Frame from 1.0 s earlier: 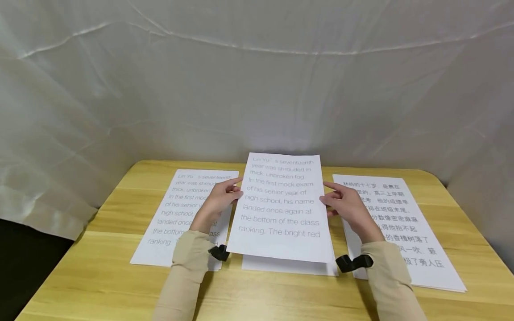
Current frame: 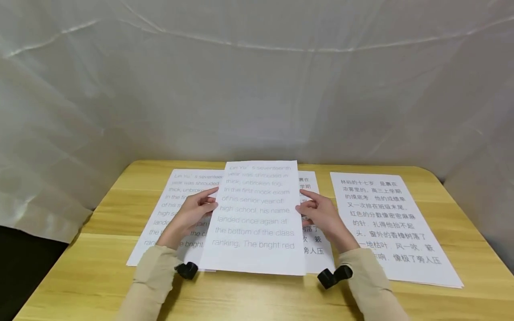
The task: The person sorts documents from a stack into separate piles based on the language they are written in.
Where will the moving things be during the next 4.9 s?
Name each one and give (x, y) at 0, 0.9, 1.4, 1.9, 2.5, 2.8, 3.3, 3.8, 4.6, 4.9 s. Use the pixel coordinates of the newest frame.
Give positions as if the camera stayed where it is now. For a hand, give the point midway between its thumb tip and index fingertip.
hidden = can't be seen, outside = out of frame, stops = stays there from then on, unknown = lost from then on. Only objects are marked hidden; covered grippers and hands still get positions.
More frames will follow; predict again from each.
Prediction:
sheet with English text: (257, 213) (215, 216) (198, 216) (189, 214) stops
left hand: (219, 196) (179, 202) (164, 201) (157, 199) (157, 199) (159, 199) (158, 204) (156, 189) (222, 190) (232, 186)
right hand: (300, 198) (256, 201) (238, 200) (229, 199) (229, 200) (230, 201) (235, 201) (249, 196) (307, 188) (319, 186)

